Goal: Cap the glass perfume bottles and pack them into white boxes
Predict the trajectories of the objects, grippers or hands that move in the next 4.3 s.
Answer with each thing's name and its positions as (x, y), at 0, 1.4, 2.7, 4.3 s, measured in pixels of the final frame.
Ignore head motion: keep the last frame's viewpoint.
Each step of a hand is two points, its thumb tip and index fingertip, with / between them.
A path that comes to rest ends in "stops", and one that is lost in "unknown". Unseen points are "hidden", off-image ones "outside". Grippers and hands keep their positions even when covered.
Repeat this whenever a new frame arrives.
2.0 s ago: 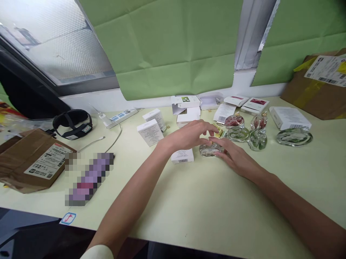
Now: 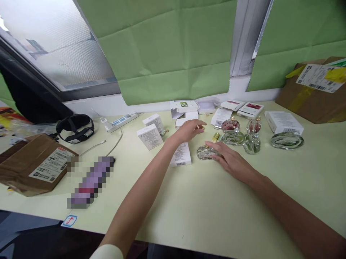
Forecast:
gold perfume cap: (199, 127) (207, 139) (206, 145) (209, 145)
white perfume box with printed text: (182, 154) (182, 154) (182, 154) (186, 136)
left hand: (204, 130)/(206, 126) (211, 144)/(216, 140) (198, 150)/(214, 139) (182, 132)/(185, 134)
right hand: (214, 156)/(205, 142) (212, 157)/(210, 136) (211, 157)/(207, 142) (212, 157)/(208, 140)

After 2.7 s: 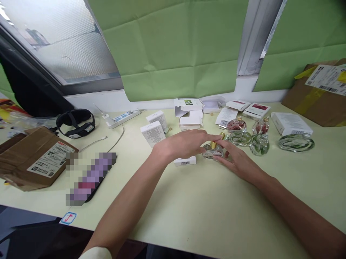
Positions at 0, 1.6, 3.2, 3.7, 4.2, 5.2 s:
white perfume box with printed text: (185, 160) (194, 133) (184, 157) stops
plain white cardboard insert: (191, 119) (191, 119) (188, 117) (211, 113) (206, 116) (213, 112)
left hand: (205, 149)/(222, 138) (189, 130)/(191, 132) (186, 132)/(188, 130) (202, 123)/(213, 104) (196, 115)/(203, 109) (189, 136)/(187, 132)
right hand: (217, 157)/(213, 141) (218, 156)/(215, 139) (191, 126)/(189, 109) (218, 120)/(214, 108) (224, 116)/(218, 107) (220, 114)/(219, 103)

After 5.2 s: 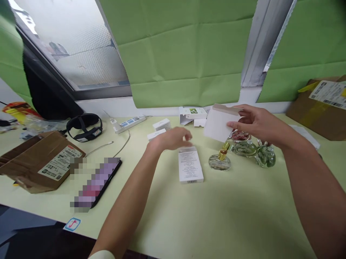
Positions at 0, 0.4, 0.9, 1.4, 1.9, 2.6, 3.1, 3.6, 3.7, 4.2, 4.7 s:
clear oval glass perfume bottle: (220, 163) (220, 163) (220, 163) (220, 163) (220, 163) (220, 163) (220, 161) (215, 121) (212, 125) (211, 134) (209, 136)
gold perfume cap: (222, 155) (222, 155) (222, 155) (222, 155) (222, 155) (222, 155) (220, 150) (234, 111) (229, 115) (219, 123) (213, 128)
white perfume box with printed text: (190, 165) (197, 153) (204, 141) (207, 142) (206, 141) (202, 139) (201, 139) (209, 146) (210, 147) stops
plain white cardboard insert: (221, 123) (224, 109) (216, 114) (214, 115) (231, 100) (213, 131) (213, 131) hidden hidden hidden hidden
left hand: (195, 145)/(193, 140) (193, 147)/(191, 143) (199, 137)/(204, 132) (203, 140)/(204, 127) (201, 139)/(199, 133) (196, 134)/(198, 127) (195, 133)/(197, 126) (203, 140)/(206, 131) (204, 142)/(207, 132) (204, 143)/(201, 136) (209, 140)/(209, 134)
right hand: (227, 126)/(226, 115) (233, 109)/(232, 106) (226, 117)/(224, 107) (227, 118)/(224, 106) (245, 103)/(244, 94) (234, 159)/(225, 148) (226, 163)/(231, 158) (224, 128)/(221, 123) (221, 130)/(217, 126) (217, 134)/(217, 134) (213, 139)/(219, 140)

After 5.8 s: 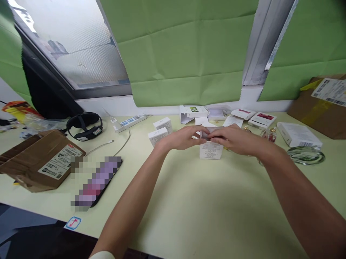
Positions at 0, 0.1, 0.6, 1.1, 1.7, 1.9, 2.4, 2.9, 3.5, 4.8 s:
left hand: (207, 140)/(213, 136) (204, 138)/(211, 132) (206, 137)/(213, 130) (208, 133)/(211, 130) (209, 137)/(213, 130) (209, 138)/(212, 131) (211, 137)/(212, 142) (214, 133)/(214, 134) (213, 139)/(215, 138) (210, 138)/(216, 138)
right hand: (212, 139)/(207, 142) (222, 128)/(216, 129) (226, 139)/(219, 137) (227, 138)/(222, 138) (224, 144)/(222, 138) (222, 144)/(222, 139) (220, 139)/(217, 137) (219, 139)/(214, 133) (225, 143)/(215, 134) (218, 138)/(212, 137)

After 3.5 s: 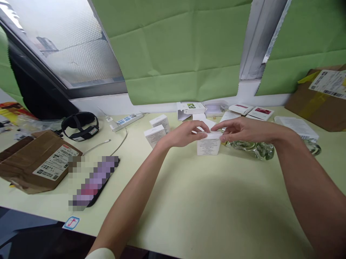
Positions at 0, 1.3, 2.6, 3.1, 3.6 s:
white perfume box with printed text: (208, 145) (208, 145) (208, 145) (216, 140) (214, 143)
left hand: (208, 135)/(211, 135) (206, 135)/(212, 134) (208, 135)/(212, 132) (220, 150)/(218, 129) (212, 141)/(216, 134)
right hand: (221, 139)/(212, 131) (214, 134)/(209, 133) (213, 136)/(207, 130) (229, 127)/(221, 119) (251, 112)/(243, 108)

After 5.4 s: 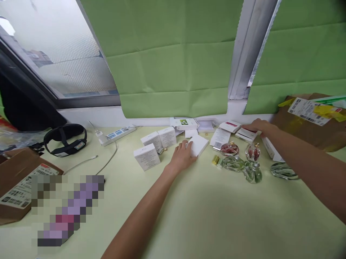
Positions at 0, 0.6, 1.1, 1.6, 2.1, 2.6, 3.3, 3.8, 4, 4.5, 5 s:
plain white cardboard insert: (198, 145) (197, 145) (198, 144) (191, 152) stops
white box with pink flower picture: hidden (246, 134) (260, 120) (198, 174) (203, 171) (207, 166) stops
left hand: (195, 158)/(193, 143) (197, 155)/(196, 144) (200, 149)/(197, 137) (196, 165)/(203, 159) (193, 164)/(200, 159) (205, 181)/(201, 158) (206, 183)/(205, 164) (205, 182)/(205, 165) stops

